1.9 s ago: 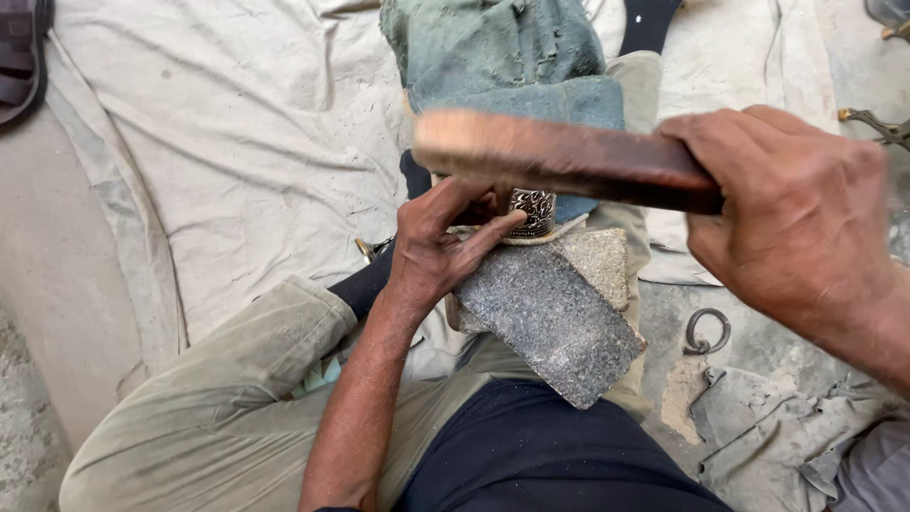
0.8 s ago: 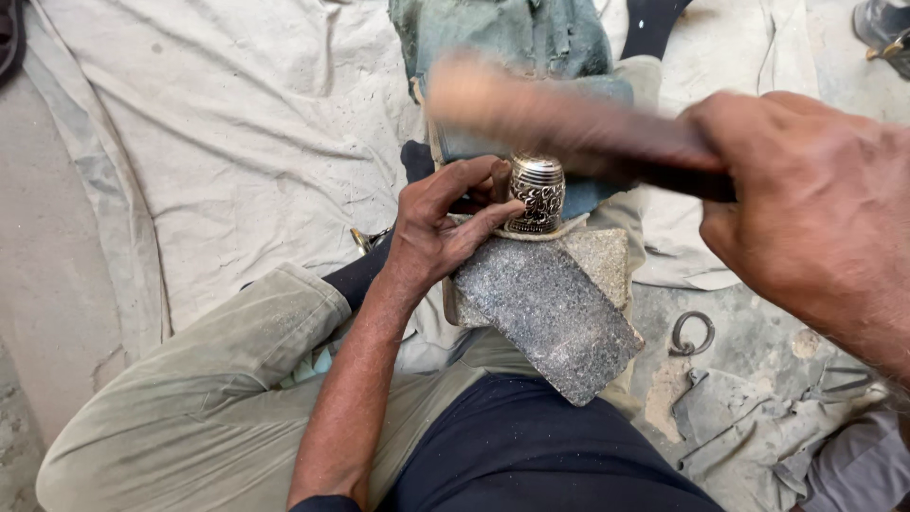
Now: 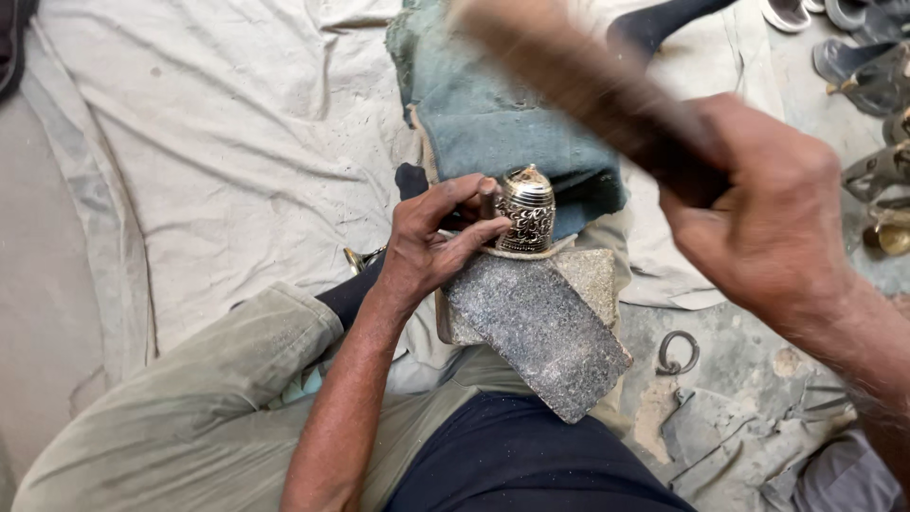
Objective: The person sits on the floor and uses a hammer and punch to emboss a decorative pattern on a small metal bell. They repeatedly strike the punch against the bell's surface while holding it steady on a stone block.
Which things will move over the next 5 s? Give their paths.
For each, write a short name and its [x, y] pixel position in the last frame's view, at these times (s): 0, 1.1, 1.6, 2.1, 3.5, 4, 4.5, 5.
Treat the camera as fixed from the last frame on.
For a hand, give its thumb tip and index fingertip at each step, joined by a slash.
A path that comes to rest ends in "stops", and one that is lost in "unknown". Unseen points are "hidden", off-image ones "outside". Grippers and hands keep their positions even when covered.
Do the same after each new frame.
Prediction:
wooden mallet stick: [619, 107] [602, 124] [628, 88] [614, 150] [784, 193] [753, 212] [664, 308] [686, 358]
small metal punch: [486, 202] [460, 194] [467, 182] [482, 185] [628, 204] [627, 217] [520, 247] [543, 214]
engraved brass bell: [525, 213] [525, 213] [525, 213] [525, 213] [525, 213] [525, 213] [525, 213] [591, 193]
left hand: [514, 220]/[499, 168] [494, 214]/[478, 152] [504, 201]/[488, 135] [520, 200]/[505, 140] [630, 227]/[639, 181] [625, 233]/[640, 200] [538, 253]/[530, 222] [579, 247]/[558, 180]
right hand: [669, 171]/[679, 134] [689, 178]/[695, 141] [693, 178]/[683, 147] [718, 168]/[703, 135] [768, 244]/[805, 188] [792, 267]/[798, 219] [645, 323]/[667, 278] [624, 240]/[605, 208]

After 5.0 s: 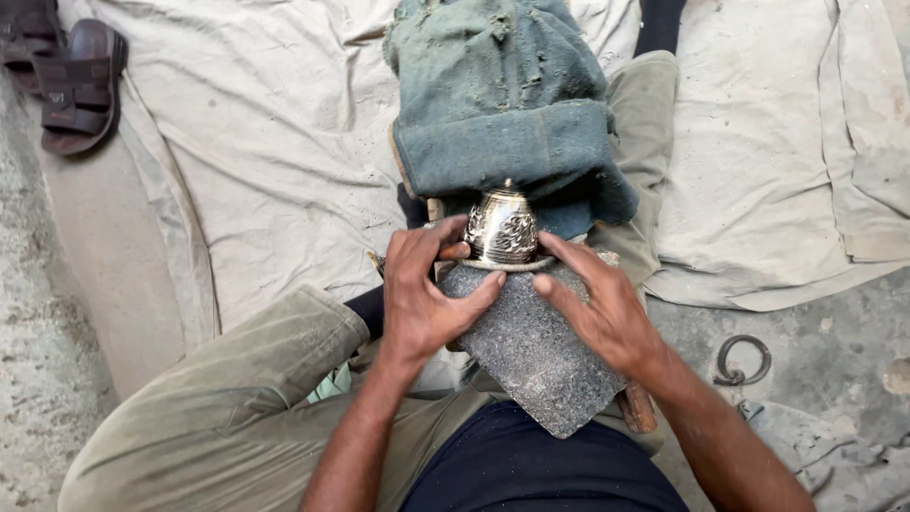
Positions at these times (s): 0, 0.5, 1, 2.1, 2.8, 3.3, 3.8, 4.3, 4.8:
wooden mallet stick: [633, 398] [633, 398] [633, 398] hidden [669, 300] [767, 210] [628, 236] [619, 242] [591, 213]
small metal punch: [452, 252] [449, 273] [437, 265] hidden [497, 245] [512, 244] [510, 249] [512, 253] [500, 256]
engraved brass bell: [503, 228] [489, 238] [472, 238] [481, 239] stops
left hand: [497, 282]/[462, 217] [499, 291]/[465, 263] [481, 287]/[454, 257] [422, 265]/[422, 242] [503, 272]/[501, 229] [518, 267]/[515, 226] [518, 271]/[508, 226] [515, 273]/[511, 232] [505, 276]/[499, 237]
right hand: [546, 275]/[542, 235] [528, 280]/[527, 229] [501, 258]/[504, 216] [574, 366]/[605, 294] [625, 345]/[643, 324] [692, 301]/[703, 282] [701, 255]/[694, 220] [695, 268]/[681, 222] [671, 262]/[662, 221]

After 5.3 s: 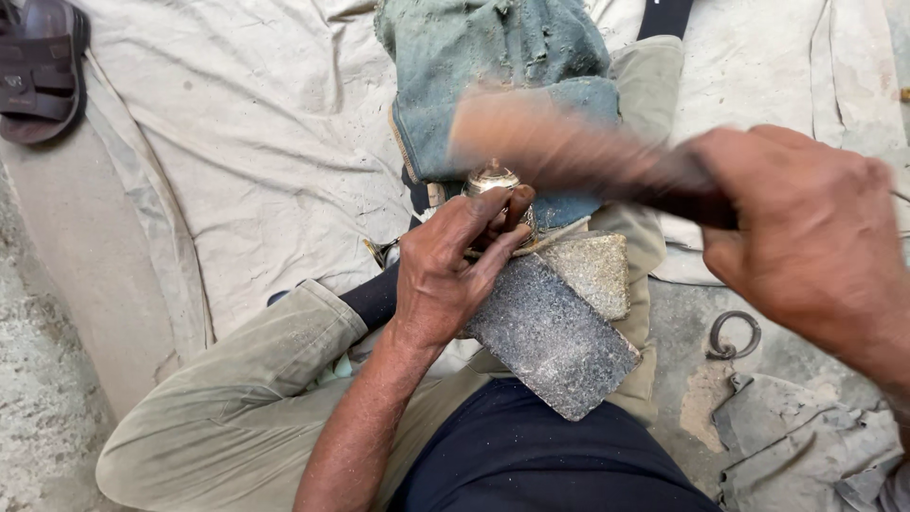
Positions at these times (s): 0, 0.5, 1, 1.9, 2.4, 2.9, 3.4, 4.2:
wooden mallet stick: [611, 156] [572, 167] [552, 162] [512, 164] [510, 146] [490, 187] [458, 146] [451, 163]
small metal punch: [516, 208] [502, 207] [490, 215] [469, 215] [460, 216] [450, 221] [450, 215] [440, 215]
left hand: [524, 234]/[512, 186] [509, 238]/[497, 190] [500, 240]/[483, 196] [481, 241]/[463, 196] [473, 243]/[455, 199] [465, 242]/[443, 198] [462, 247]/[447, 201] [457, 243]/[441, 197]
right hand: [708, 204]/[700, 167] [683, 202]/[670, 157] [664, 203]/[653, 158] [643, 194]/[633, 153] [629, 197]/[624, 153] [621, 212]/[607, 167] [576, 192]/[568, 157] [587, 194]/[580, 159]

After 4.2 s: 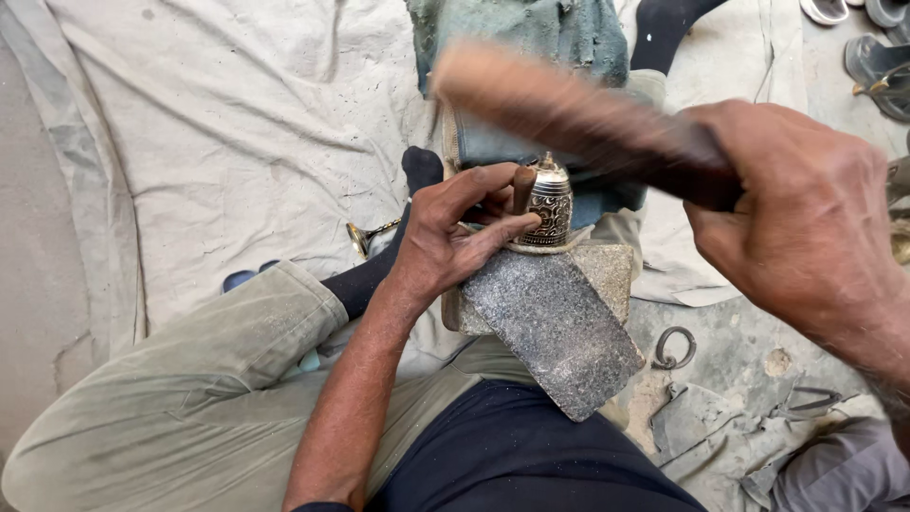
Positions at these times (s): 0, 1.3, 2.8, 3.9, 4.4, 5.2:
wooden mallet stick: [604, 128] [619, 90] [673, 388] [673, 388] [709, 260] [784, 198]
small metal punch: [522, 192] [509, 188] [503, 238] [512, 223] [633, 214] [686, 191]
left hand: [537, 223]/[526, 173] [541, 209]/[530, 145] [512, 264]/[516, 213] [530, 240]/[535, 201] [641, 237]/[637, 201] [676, 211]/[699, 167]
right hand: [705, 185]/[707, 149] [704, 180]/[694, 131] [625, 273]/[637, 247] [724, 204]/[731, 181] [689, 266]/[704, 259] [709, 252]/[713, 239]

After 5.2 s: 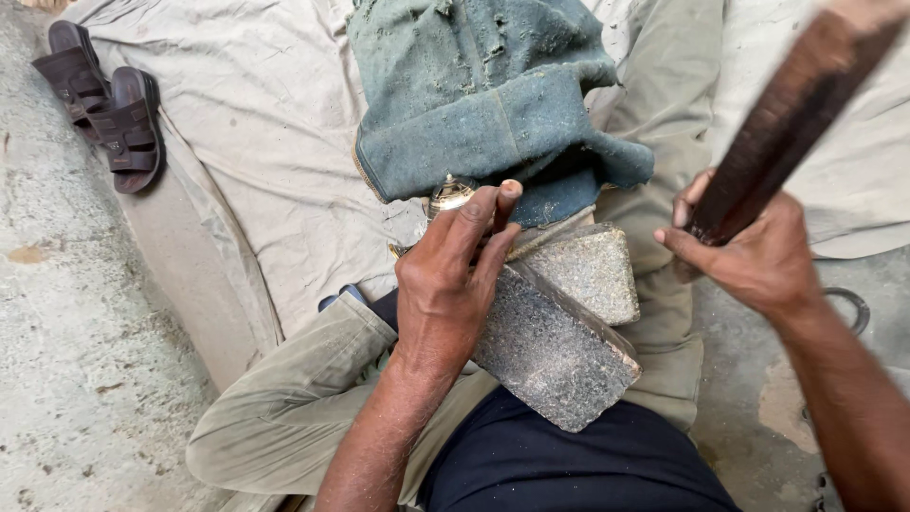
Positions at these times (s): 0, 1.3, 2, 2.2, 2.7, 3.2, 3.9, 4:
wooden mallet stick: [775, 135] [612, 193] [588, 182] [580, 180] [588, 159] [554, 209] [534, 185] [530, 226]
small metal punch: [505, 205] [511, 227] [495, 229] [495, 235] [484, 238] [471, 248] [453, 252] [448, 263]
left hand: [513, 227]/[499, 176] [515, 250]/[508, 211] [507, 255]/[483, 212] [503, 258]/[484, 222] [497, 259]/[470, 219] [486, 267]/[455, 229] [470, 272]/[442, 235] [470, 274]/[436, 239]
right hand: [671, 236]/[679, 215] [691, 225]/[690, 197] [670, 221]/[658, 182] [664, 229]/[651, 176] [666, 230]/[663, 198] [634, 241]/[638, 205] [626, 242]/[624, 206] [642, 254]/[625, 213]

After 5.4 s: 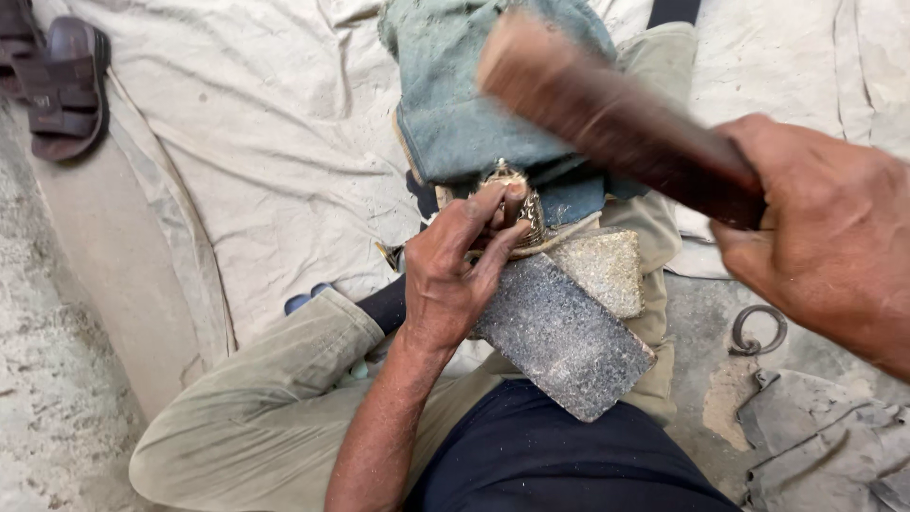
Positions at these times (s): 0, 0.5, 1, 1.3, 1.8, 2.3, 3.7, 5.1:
wooden mallet stick: [640, 131] [603, 177] [621, 114] [601, 181] [577, 140] [592, 90] [535, 160] [516, 82]
small metal punch: [512, 206] [499, 213] [488, 210] [486, 218] [477, 205] [468, 203] [454, 204] [431, 195]
left hand: [523, 231]/[506, 183] [514, 235]/[490, 187] [504, 237]/[481, 187] [500, 234]/[474, 202] [493, 234]/[470, 183] [483, 231]/[460, 184] [473, 228]/[450, 184] [454, 221]/[433, 161]
right hand: [720, 207]/[720, 170] [726, 226]/[706, 173] [686, 196]/[694, 143] [717, 215]/[710, 184] [675, 186]/[664, 142] [669, 181]/[676, 140] [648, 175]/[625, 127] [613, 142]/[607, 96]

